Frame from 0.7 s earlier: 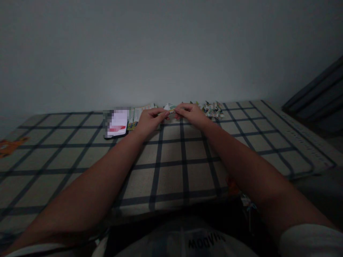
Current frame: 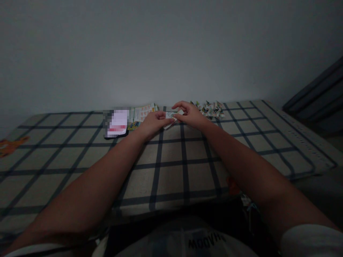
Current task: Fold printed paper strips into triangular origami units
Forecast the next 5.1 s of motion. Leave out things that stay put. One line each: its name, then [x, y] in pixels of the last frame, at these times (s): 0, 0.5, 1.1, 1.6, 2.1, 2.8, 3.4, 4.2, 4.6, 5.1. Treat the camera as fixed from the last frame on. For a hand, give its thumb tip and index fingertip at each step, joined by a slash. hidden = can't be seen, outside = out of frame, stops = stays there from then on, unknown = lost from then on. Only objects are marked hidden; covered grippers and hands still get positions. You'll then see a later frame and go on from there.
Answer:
printed paper strip: [171, 117] [170, 115] [171, 115] [171, 115] [169, 113] [169, 116] [168, 116] [166, 114] [164, 115] [167, 115]
left hand: [175, 120]/[171, 120] [176, 116]/[173, 118] [175, 113]/[173, 118] [173, 113]/[173, 118] [173, 112]/[169, 116] [169, 109]/[164, 116] unknown
right hand: [173, 116]/[172, 109] [170, 108]/[173, 111] [170, 111]/[171, 114] [171, 113]/[171, 114] [170, 112]/[171, 114] [168, 113]/[171, 118] [169, 119]/[172, 119] [169, 117]/[175, 120] stops

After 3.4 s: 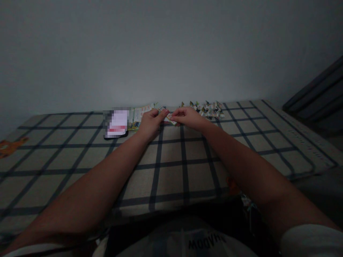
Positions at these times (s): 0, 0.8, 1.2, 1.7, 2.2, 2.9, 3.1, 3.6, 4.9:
right hand: [169, 119]/[172, 119] [169, 117]/[175, 121] [170, 119]/[175, 121] [170, 117]/[176, 120] [169, 118]/[175, 121] [169, 119]/[175, 122] [169, 119]/[175, 122] [169, 120]/[175, 122] [170, 111]/[173, 114]

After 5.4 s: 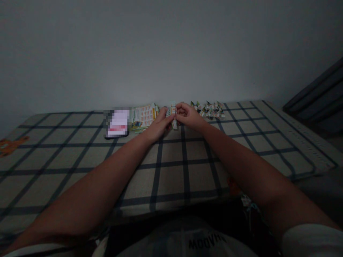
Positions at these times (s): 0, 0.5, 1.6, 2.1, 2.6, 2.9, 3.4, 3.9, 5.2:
left hand: [176, 114]/[172, 115] [176, 116]/[173, 109] [173, 114]/[166, 107] [173, 111]/[171, 114] [171, 109]/[170, 112] [169, 107]/[167, 112] [169, 106]/[166, 116] [173, 111]/[169, 116] [172, 116]/[170, 119]
right hand: [172, 117]/[175, 112] [173, 113]/[176, 110] [173, 114]/[172, 109] [171, 115]/[175, 115] [171, 114]/[177, 117] [169, 114]/[177, 120] [173, 107]/[180, 114] [172, 111]/[179, 116] [172, 115]/[178, 114]

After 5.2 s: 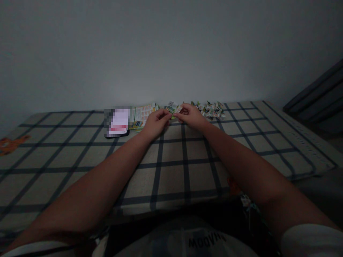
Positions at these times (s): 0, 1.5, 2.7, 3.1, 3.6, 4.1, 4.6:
printed paper strip: [173, 109] [170, 116] [176, 116] [175, 117] [176, 119] [175, 118] [174, 116]
left hand: [172, 116]/[170, 119] [167, 109]/[170, 113] [172, 114]/[171, 116] [171, 114]/[170, 117] [172, 116]/[172, 117] [173, 117]/[172, 119] [174, 114]/[172, 110]

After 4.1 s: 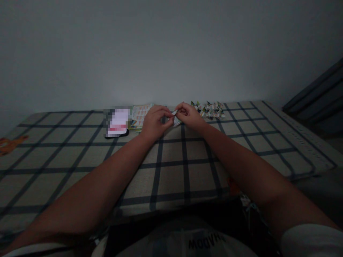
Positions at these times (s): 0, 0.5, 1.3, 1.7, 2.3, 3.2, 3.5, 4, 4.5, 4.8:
printed paper strip: [175, 118] [174, 116] [172, 119] [173, 116] [173, 112] [173, 112] [174, 112] [173, 113] [171, 109] [169, 112]
left hand: [173, 117]/[172, 119] [174, 114]/[172, 110] [170, 113]/[170, 114] [172, 112]/[170, 111] [173, 110]/[173, 112] [166, 113]/[162, 109] [169, 113]/[166, 109] [171, 112]/[170, 113] [169, 109]/[167, 107] [166, 105]/[169, 112]

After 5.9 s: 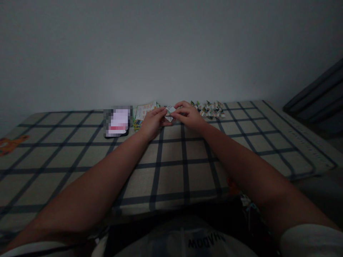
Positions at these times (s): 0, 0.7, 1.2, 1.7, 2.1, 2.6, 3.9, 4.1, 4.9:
printed paper strip: [169, 114] [172, 113] [174, 115] stops
left hand: [169, 111]/[170, 111] [171, 110]/[173, 111] [173, 114]/[173, 111] [174, 114]/[172, 108] [173, 115]/[172, 107] [173, 113]/[169, 115] [173, 113]/[168, 119] stops
right hand: [171, 115]/[171, 117] [173, 111]/[174, 113] [174, 111]/[174, 113] [175, 108]/[176, 109] [175, 108]/[177, 113] [172, 110]/[174, 114] [173, 108]/[181, 118] [173, 107]/[180, 117] [170, 115]/[171, 117]

